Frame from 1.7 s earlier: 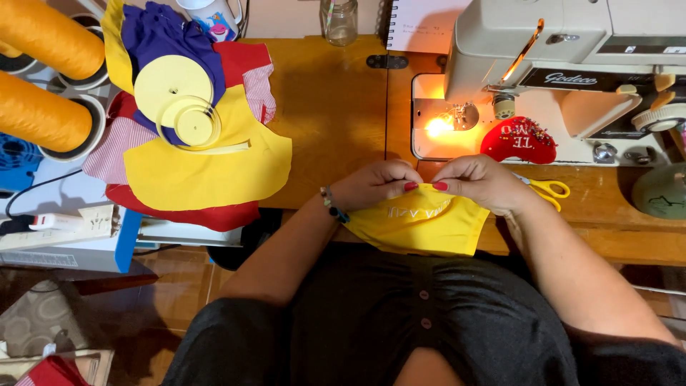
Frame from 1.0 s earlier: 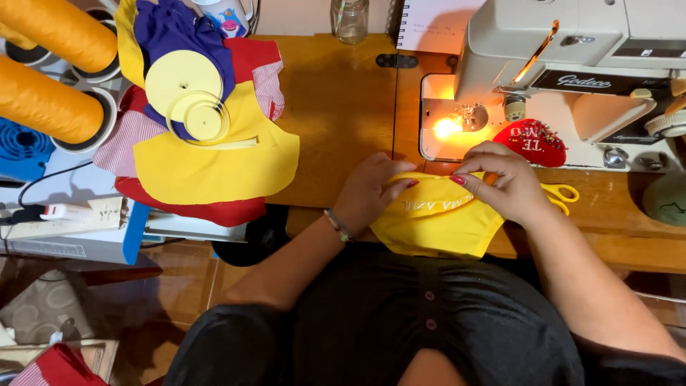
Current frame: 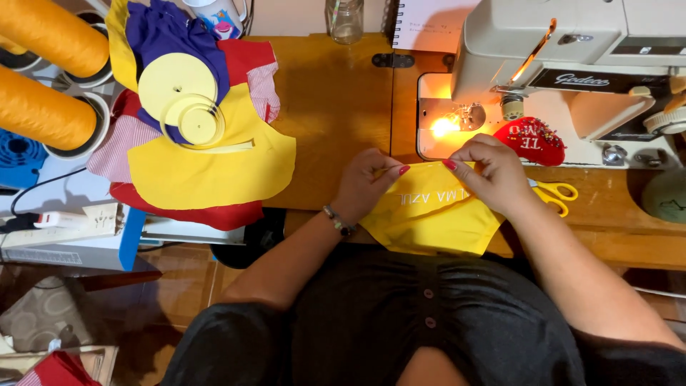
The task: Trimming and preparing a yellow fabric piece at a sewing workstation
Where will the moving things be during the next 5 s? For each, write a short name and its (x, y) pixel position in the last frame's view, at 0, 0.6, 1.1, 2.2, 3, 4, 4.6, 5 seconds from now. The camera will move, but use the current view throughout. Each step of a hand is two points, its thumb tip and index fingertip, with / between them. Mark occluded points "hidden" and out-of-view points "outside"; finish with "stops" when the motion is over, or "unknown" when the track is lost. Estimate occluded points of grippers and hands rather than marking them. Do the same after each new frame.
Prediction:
red heart-shaped pincushion: (530, 140) (518, 140) (513, 140) (524, 142) stops
right hand: (450, 164)/(453, 163) (539, 137)/(544, 129) (532, 136)/(538, 131) (423, 173)/(418, 171) (425, 173)/(424, 170) (420, 184)/(421, 181) (419, 180)/(418, 179) (421, 184)/(424, 179)

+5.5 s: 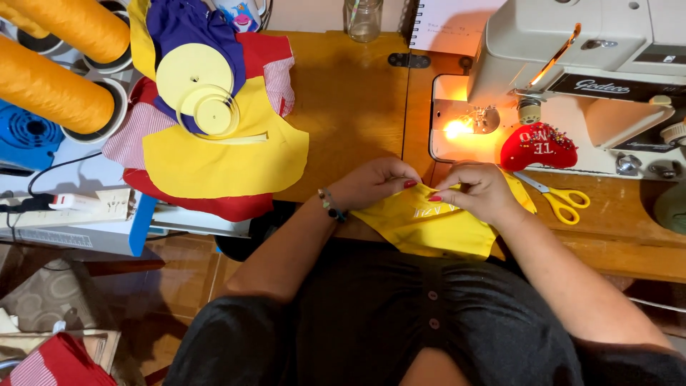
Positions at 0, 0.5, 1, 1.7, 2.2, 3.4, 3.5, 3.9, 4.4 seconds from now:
yellow fabric piece with white lettering: (432, 223) (432, 224) (433, 220) (442, 219) (448, 232) (459, 205) (463, 211) (464, 224) (464, 222)
left hand: (413, 181)/(423, 185) (411, 179)/(420, 184) (411, 176)/(417, 180) (428, 188)/(436, 154) (439, 197)/(446, 183) (424, 175)/(423, 163) (428, 183)/(430, 190) (438, 190)/(438, 182) (445, 199)/(444, 152)
right hand: (432, 199)/(437, 192) (433, 195)/(440, 189) (434, 188)/(437, 184) (456, 196)/(457, 180) (456, 193)/(456, 187) (497, 188)/(522, 145) (497, 193)/(525, 151) (503, 192)/(507, 186) (492, 196)/(502, 176)

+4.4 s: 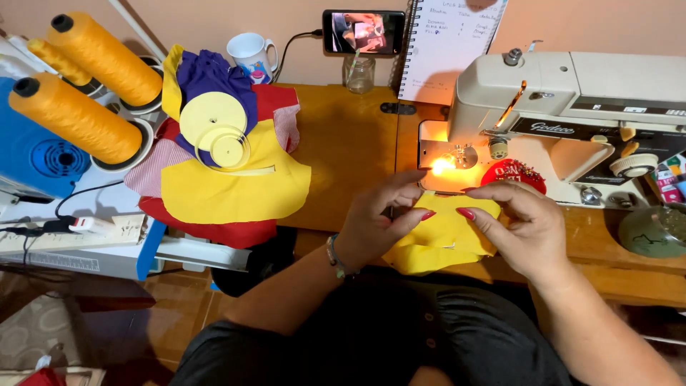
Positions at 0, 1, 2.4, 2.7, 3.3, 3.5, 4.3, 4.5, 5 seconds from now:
yellow fabric piece with white lettering: (444, 234) (446, 247) (413, 221) (412, 223) (412, 228) (412, 231) (431, 234) (434, 238) (436, 240)
yellow-handled scissors: hidden hidden (530, 226) (532, 240) (470, 221) (453, 203) (476, 235) (464, 246) (464, 248)
left hand: (426, 214)/(423, 174) (429, 218)/(419, 205) (391, 166)/(390, 168) (390, 170)/(388, 172) (420, 173)/(418, 172) (443, 163)/(444, 161) (430, 201)/(426, 210) (436, 203)/(433, 214) (437, 208)/(437, 214)
right hand: (466, 212)/(472, 195) (460, 201)/(459, 202) (543, 237)/(538, 223) (544, 258)/(547, 232) (451, 232)/(478, 191) (426, 217)/(447, 192) (479, 254)/(477, 226) (474, 266)/(466, 241) (478, 266)/(465, 247)

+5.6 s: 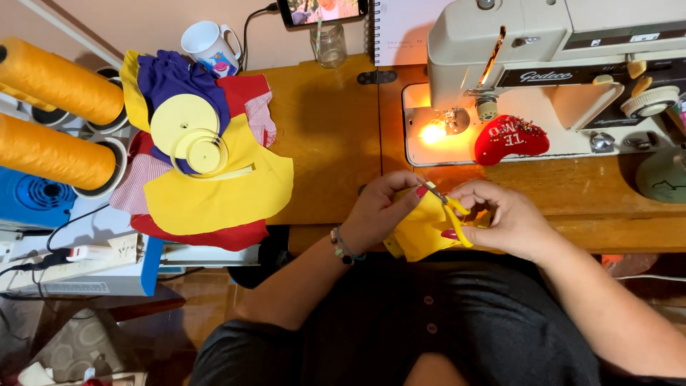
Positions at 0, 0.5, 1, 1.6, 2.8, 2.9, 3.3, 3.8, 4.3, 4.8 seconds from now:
yellow fabric piece with white lettering: (422, 227) (419, 229) (421, 225) (356, 275) (286, 282) (287, 274) (362, 215) (422, 223) (422, 229) (417, 230)
yellow-handled scissors: (449, 210) (448, 208) (456, 201) (553, 201) (569, 235) (572, 229) (547, 179) (555, 180) stops
left hand: (425, 192)/(427, 200) (423, 189)/(428, 199) (418, 190)/(425, 194) (336, 275)/(322, 280) (271, 249)/(276, 250) (277, 231)/(281, 229) (357, 151)/(355, 163) (401, 190)/(399, 175) (409, 204)/(414, 189) (401, 199)/(404, 189)
right hand: (450, 237)/(448, 197) (453, 235)/(450, 199) (463, 220)/(458, 196) (556, 223)/(560, 195) (594, 250)/(564, 235) (590, 251)/(580, 236) (578, 190)/(575, 191) (441, 203)/(451, 158) (437, 205)/(445, 186) (435, 197)/(437, 187)

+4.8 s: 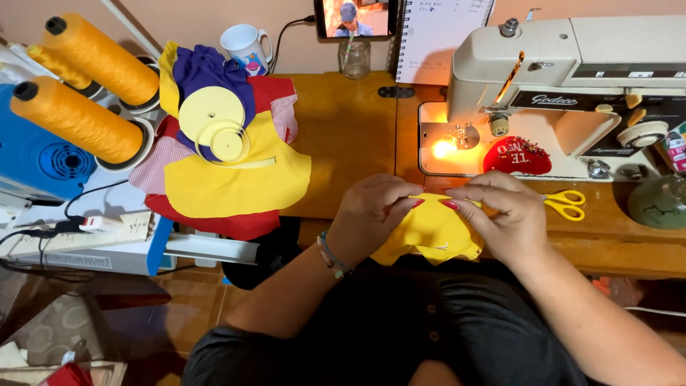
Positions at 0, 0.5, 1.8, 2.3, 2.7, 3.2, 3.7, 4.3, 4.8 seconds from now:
red heart-shaped pincushion: (517, 157) (517, 157) (517, 157) (497, 156) (493, 155) (488, 155) (494, 153) stops
right hand: (449, 202)/(452, 192) (447, 201)/(449, 201) (454, 197)/(455, 194) (509, 157)/(513, 149) (509, 155)/(512, 155) (505, 153)/(505, 145) (519, 147)/(517, 146) (448, 190)/(451, 190) (449, 198)/(451, 197)

